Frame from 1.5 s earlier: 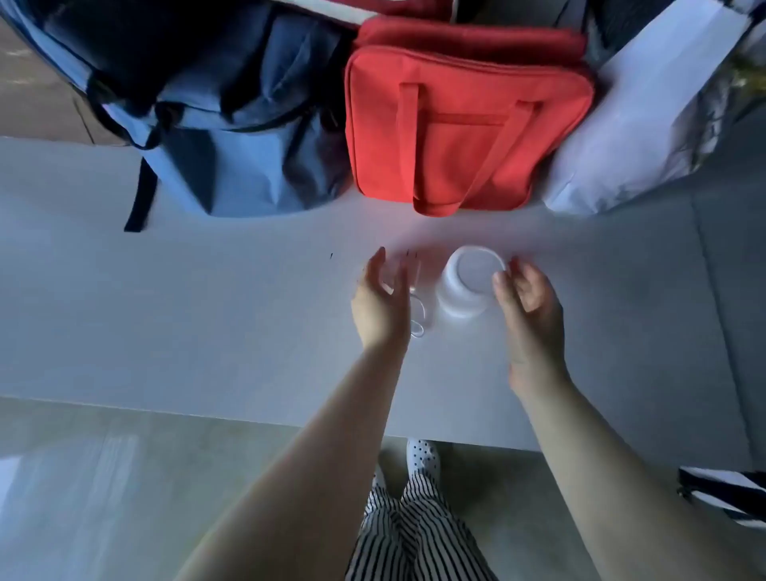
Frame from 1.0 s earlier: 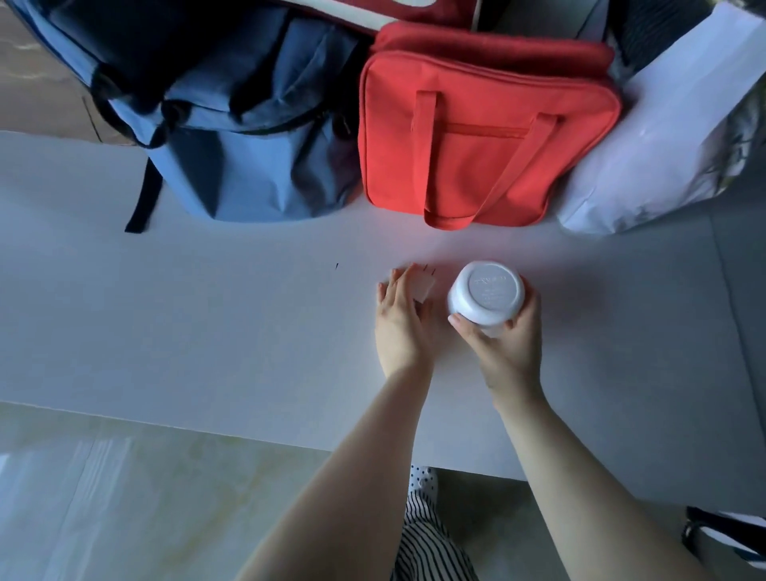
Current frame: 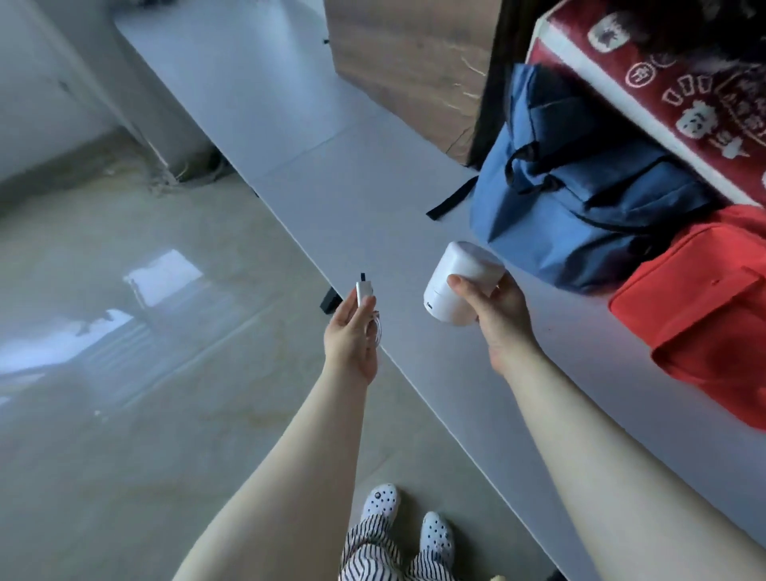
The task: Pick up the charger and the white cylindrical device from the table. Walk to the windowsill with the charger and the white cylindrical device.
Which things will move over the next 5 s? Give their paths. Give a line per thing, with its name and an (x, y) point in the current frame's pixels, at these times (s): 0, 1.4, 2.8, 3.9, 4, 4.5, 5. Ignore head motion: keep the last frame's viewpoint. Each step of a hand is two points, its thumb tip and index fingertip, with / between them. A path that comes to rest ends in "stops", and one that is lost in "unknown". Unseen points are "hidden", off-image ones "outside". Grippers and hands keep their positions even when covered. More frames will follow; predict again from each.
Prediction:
white charger with cable: (366, 298) outside outside outside outside outside outside
white cylindrical device: (462, 283) (25, 235) outside outside outside outside outside
left hand: (373, 300)/(369, 287) outside outside outside outside outside outside
right hand: (453, 279)/(464, 261) outside/(24, 227) outside outside outside outside outside

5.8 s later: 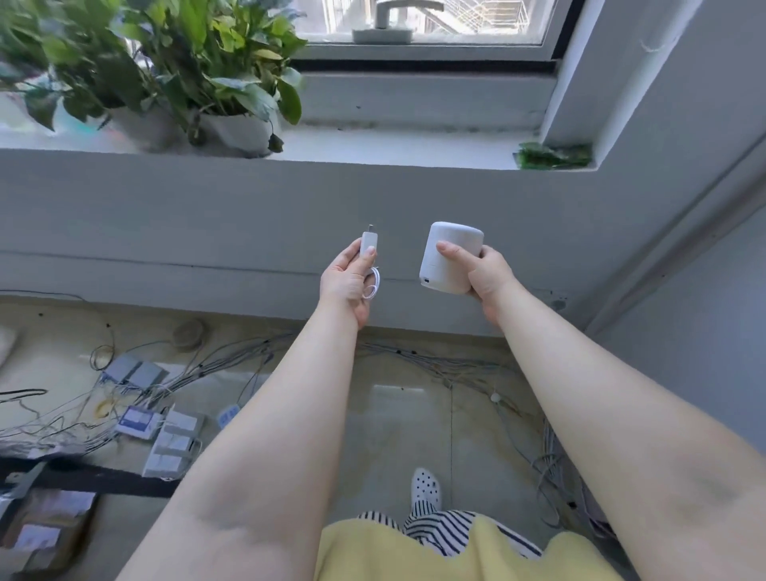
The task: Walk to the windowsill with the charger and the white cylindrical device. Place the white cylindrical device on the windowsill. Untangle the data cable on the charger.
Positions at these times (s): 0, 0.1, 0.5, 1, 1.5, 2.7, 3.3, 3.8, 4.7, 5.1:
white charger with cable: (370, 250) (370, 228) (351, 163) (343, 106) (343, 116) (344, 114) (344, 104) (338, 98) stops
white cylindrical device: (451, 258) (448, 234) (425, 168) (403, 111) (412, 117) (406, 115) (401, 105) stops
left hand: (376, 252)/(368, 243) (374, 229)/(365, 221) (356, 163)/(346, 158) (347, 108)/(342, 107) (347, 115)/(340, 112) (347, 113)/(339, 110) (340, 98)/(358, 91) (334, 93)/(350, 82) (334, 93)/(344, 87) (331, 89)/(340, 83)
right hand: (438, 241)/(449, 246) (434, 218)/(446, 224) (413, 152)/(426, 161) (390, 100)/(413, 107) (397, 121)/(425, 107) (389, 128)/(417, 105) (359, 106)/(358, 105) (339, 115)/(338, 122) (345, 111)/(345, 108) (343, 114)/(346, 112)

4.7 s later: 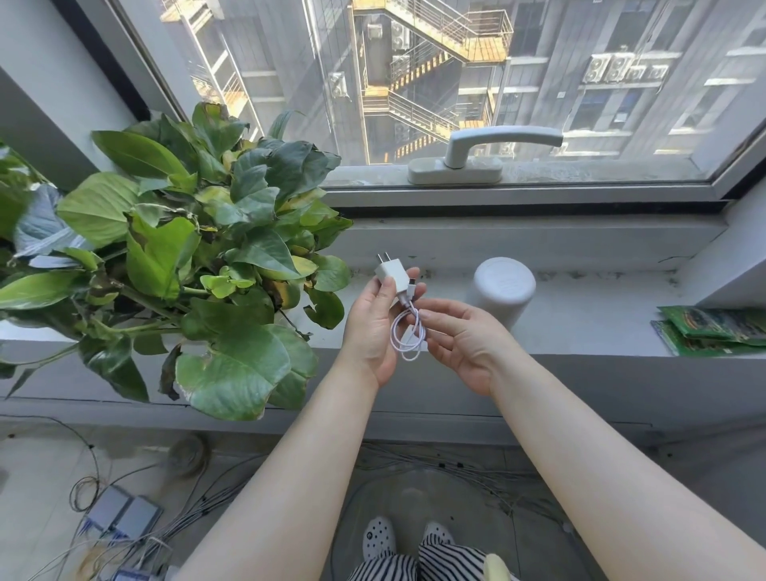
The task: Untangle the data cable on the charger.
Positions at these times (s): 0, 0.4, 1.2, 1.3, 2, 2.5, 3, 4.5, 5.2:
white charger with cable: (397, 290) (392, 284) (392, 282) (393, 281) (394, 277) (392, 282) (389, 287) (359, 278) (368, 270)
left hand: (391, 277)/(407, 269) (386, 272)/(400, 261) (381, 271)/(398, 257) (384, 270)/(401, 255) (384, 267)/(401, 251) (377, 268)/(398, 255) (411, 297)/(406, 285) (374, 282)/(372, 268) (384, 268)/(381, 252)
right hand: (414, 313)/(412, 304) (411, 319)/(414, 310) (406, 306)/(400, 314) (402, 311)/(399, 317) (409, 332)/(415, 330) (415, 328)/(410, 322) (412, 312)/(406, 311) (476, 289)/(465, 292) (404, 316)/(389, 322)

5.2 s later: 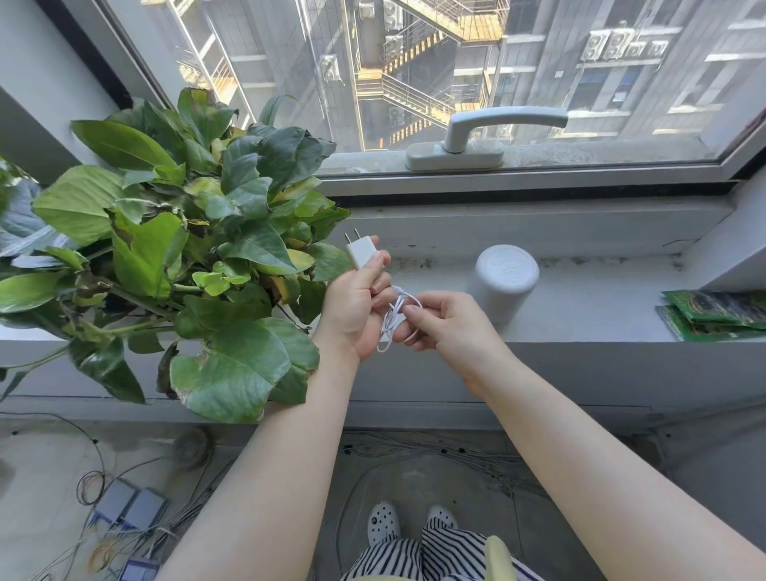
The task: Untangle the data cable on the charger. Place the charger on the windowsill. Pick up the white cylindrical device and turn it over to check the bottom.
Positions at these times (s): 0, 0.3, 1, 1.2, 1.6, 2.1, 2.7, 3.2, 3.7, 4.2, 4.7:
white charger with cable: (367, 261) (373, 264) (357, 264) (382, 269) (391, 267) (404, 279) (401, 285) (403, 284) (411, 275) stops
left hand: (383, 259)/(380, 242) (389, 262)/(388, 246) (366, 260)/(370, 253) (383, 255)/(401, 253) (391, 260)/(394, 250) (401, 274)/(392, 267) (395, 273)/(384, 271) (400, 274)/(388, 275) (415, 261)/(403, 252) (502, 303)/(480, 247) (504, 302)/(491, 254)
right hand: (406, 308)/(390, 314) (400, 308)/(390, 315) (438, 286)/(438, 294) (414, 301)/(417, 313) (428, 292)/(424, 301) (430, 290)/(426, 294) (413, 304)/(422, 286) (421, 303)/(425, 290) (460, 284)/(475, 253) (510, 312)/(519, 252) (503, 305)/(507, 253)

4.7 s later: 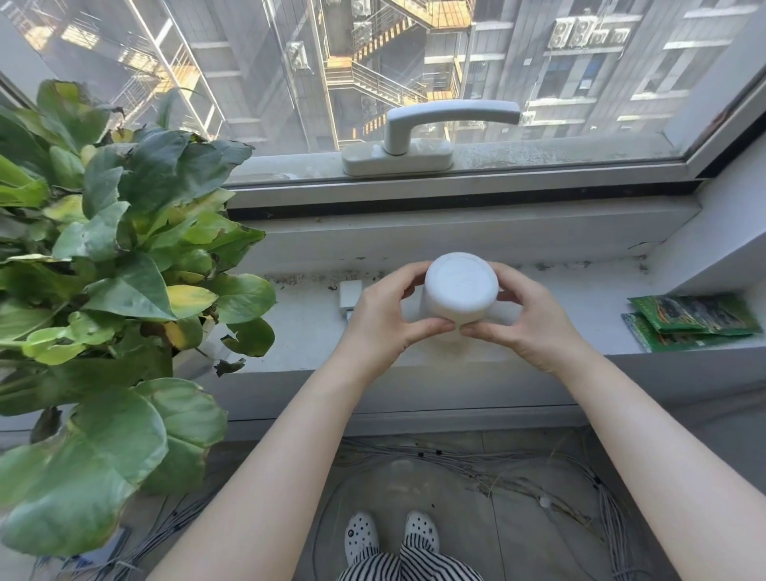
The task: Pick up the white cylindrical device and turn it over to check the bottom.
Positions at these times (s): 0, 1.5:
left hand: (457, 326)/(443, 269) (435, 281)/(420, 280)
right hand: (458, 328)/(462, 267) (462, 292)/(458, 280)

